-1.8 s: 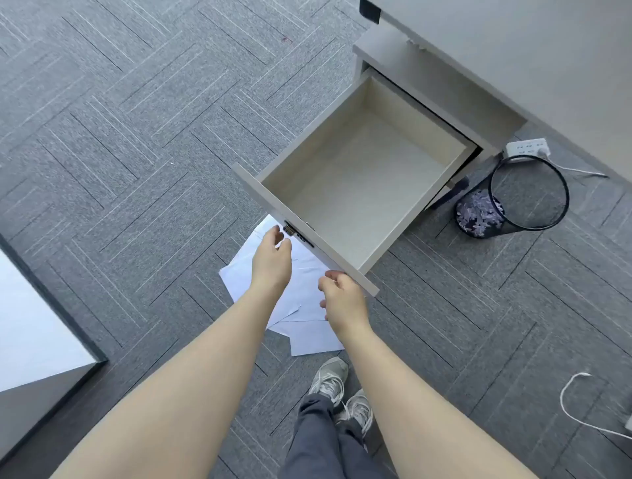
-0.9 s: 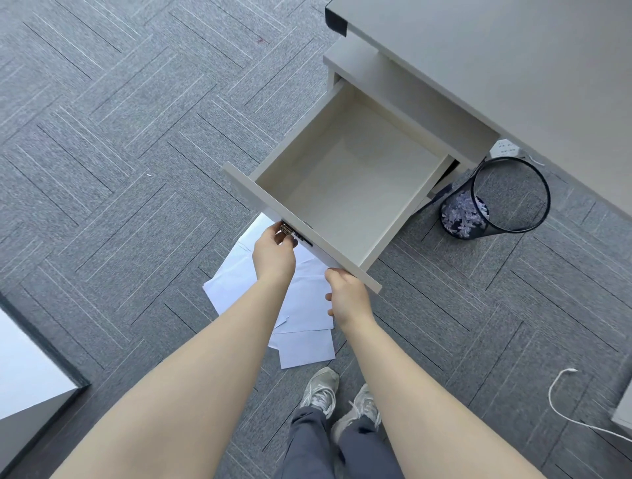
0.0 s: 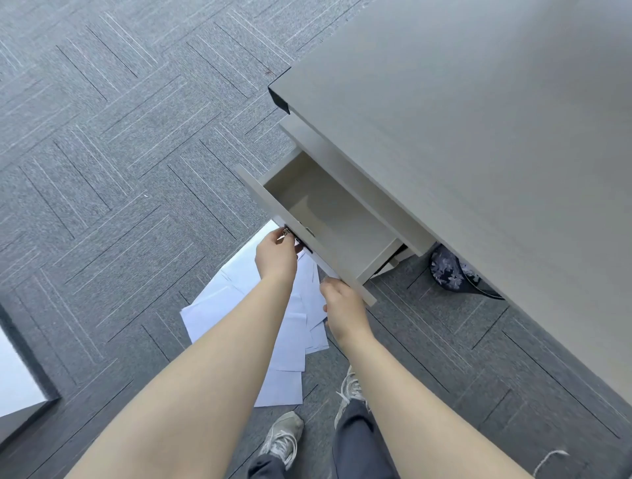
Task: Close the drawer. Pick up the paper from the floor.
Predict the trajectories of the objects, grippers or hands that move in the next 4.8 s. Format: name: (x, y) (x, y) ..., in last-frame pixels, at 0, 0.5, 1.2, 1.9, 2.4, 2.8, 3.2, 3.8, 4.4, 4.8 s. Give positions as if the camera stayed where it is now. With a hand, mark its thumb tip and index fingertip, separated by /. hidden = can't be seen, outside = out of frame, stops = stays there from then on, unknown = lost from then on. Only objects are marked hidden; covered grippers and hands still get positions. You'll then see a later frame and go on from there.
light grey drawer: (321, 219) (334, 210) (342, 199) (344, 198) (344, 199) (344, 199) (344, 199) (344, 199) hidden hidden
small silver key: (285, 233) (312, 210) (330, 196) (330, 193) (331, 191) (331, 190) (333, 192) (333, 192) hidden hidden
left hand: (290, 234)/(291, 227) (316, 216)/(312, 203) (330, 212)/(326, 190) (331, 202)/(330, 189) (323, 202)/(320, 198) (325, 201)/(324, 207) (327, 203)/(326, 209) (217, 344)/(227, 344) (219, 368)/(216, 367) (218, 355)/(207, 358)
right hand: (325, 289)/(322, 300) (352, 264)/(351, 268) (362, 250)/(365, 232) (365, 248)/(367, 230) (364, 249)/(368, 231) (366, 251)/(368, 232) (353, 251)/(357, 235) (251, 320)/(251, 306) (270, 324)/(269, 305) (267, 322)/(267, 303)

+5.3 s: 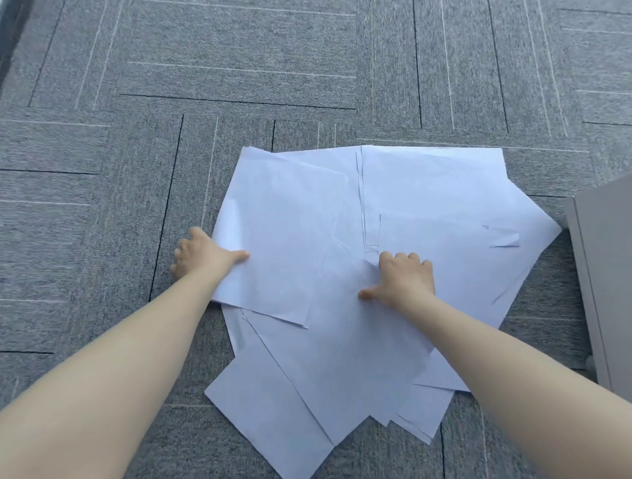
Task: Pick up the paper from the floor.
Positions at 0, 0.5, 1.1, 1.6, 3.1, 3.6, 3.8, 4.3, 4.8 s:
stack of white paper sheets: (341, 277) (318, 258) (296, 254) (284, 249) (284, 277) (289, 273) (297, 276) (307, 278) (358, 265)
left hand: (247, 253)/(200, 241) (239, 246)/(232, 246) (237, 273)/(230, 275) (243, 265)/(234, 249) (252, 287)/(253, 281) (263, 284)/(263, 275) (271, 285)/(272, 278) (284, 287)/(284, 280) (292, 280)/(292, 273)
right hand: (360, 291)/(384, 272) (380, 261)/(373, 253) (347, 247)/(338, 249) (324, 259)/(321, 249) (457, 279)/(517, 289) (475, 280)/(528, 302) (470, 277)/(516, 294) (478, 271)/(502, 286) (552, 230)/(553, 216)

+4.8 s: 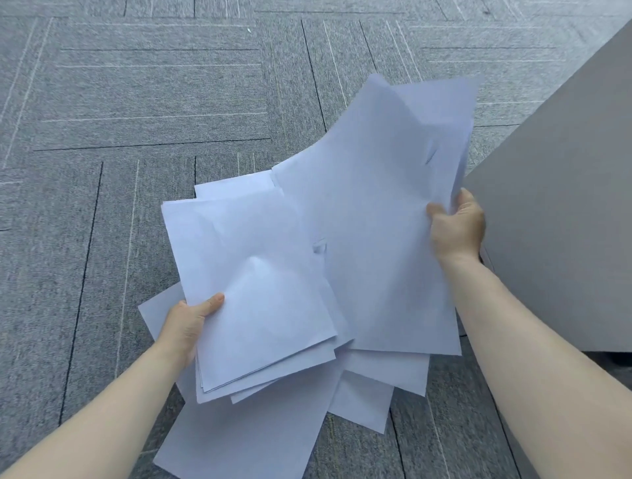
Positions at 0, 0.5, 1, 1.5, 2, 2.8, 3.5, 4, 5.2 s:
stack of white paper sheets: (296, 277) (317, 254) (296, 264) (295, 263) (294, 264) (312, 266) (330, 257) (354, 250) (348, 247)
left hand: (224, 297)/(225, 292) (205, 284)/(211, 285) (203, 265)/(203, 255) (247, 284)/(253, 262) (256, 273)/(261, 263) (264, 276)/(286, 269) (243, 283)/(238, 276) (257, 320)/(249, 324) (193, 312)/(146, 330)
right hand: (432, 207)/(430, 196) (451, 165)/(449, 148) (384, 235)/(375, 215) (354, 231)/(350, 217) (333, 224)/(327, 217) (341, 235)/(326, 222) (375, 247)/(370, 237) (399, 244)/(401, 240) (393, 241)/(394, 229)

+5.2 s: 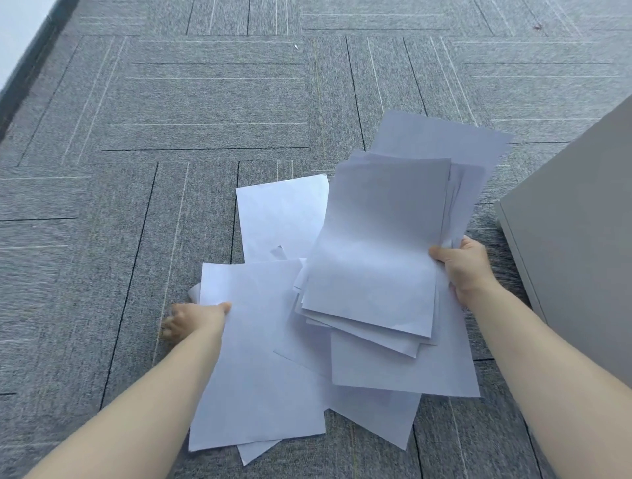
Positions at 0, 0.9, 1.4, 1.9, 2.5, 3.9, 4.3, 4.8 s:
stack of white paper sheets: (380, 257) (405, 251) (402, 249) (416, 247) (427, 255) (360, 259) (361, 259) (351, 274)
left hand: (226, 306)/(184, 319) (276, 247)/(236, 244) (276, 247)/(243, 240) (320, 294)/(317, 299) (331, 319)/(325, 307) (236, 236)/(238, 221) (231, 229)/(237, 213) (285, 242)/(279, 229)
right hand: (426, 254)/(429, 242) (456, 252)/(456, 237) (454, 246)/(456, 231) (466, 240)/(471, 226) (476, 245)/(478, 229) (477, 252)/(474, 244) (488, 247)/(488, 236) (414, 251)/(412, 235)

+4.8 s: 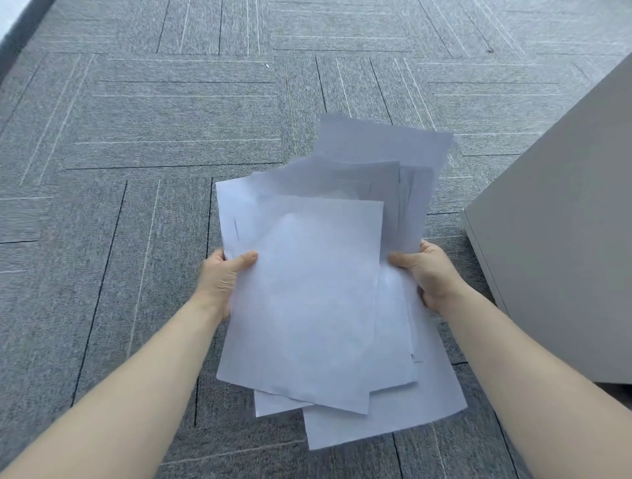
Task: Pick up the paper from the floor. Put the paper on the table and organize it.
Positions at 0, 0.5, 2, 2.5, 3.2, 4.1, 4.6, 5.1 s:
left hand: (258, 258)/(253, 245) (280, 257)/(273, 241) unknown
right hand: (385, 261)/(383, 246) (375, 243)/(368, 228) unknown

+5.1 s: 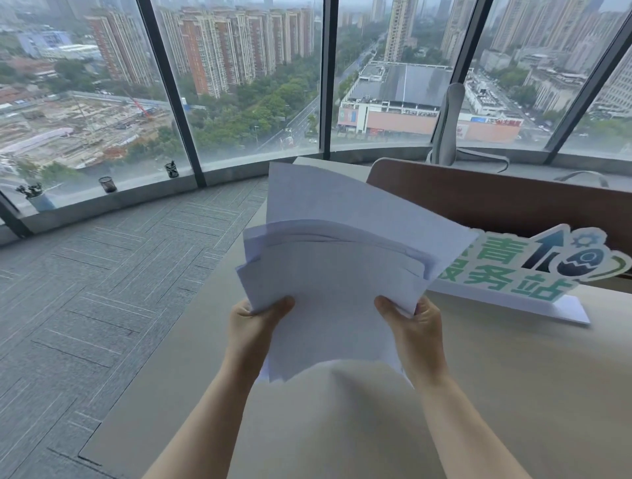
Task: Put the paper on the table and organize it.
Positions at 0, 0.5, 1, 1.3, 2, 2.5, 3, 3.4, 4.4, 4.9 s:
stack of white paper sheets: (336, 281) (338, 315) (338, 284) (332, 276) (342, 336) (366, 339) (378, 320) (384, 316) (384, 334) (380, 341)
left hand: (294, 307)/(289, 302) (307, 326)/(298, 318) (290, 282)/(282, 300) (302, 251)/(298, 257) (331, 307)/(323, 309) (285, 302)/(275, 302) (297, 329)/(296, 316) (298, 276)/(301, 273) (326, 336)/(319, 318) (320, 334)/(305, 309)
right hand: (375, 304)/(375, 295) (366, 325)/(366, 314) (400, 290)/(446, 253) (398, 272)/(426, 224) (406, 334)/(401, 330) (439, 329)/(438, 332) (460, 324)/(460, 297) (464, 325)/(467, 294) (441, 352)/(446, 338) (449, 345)/(457, 325)

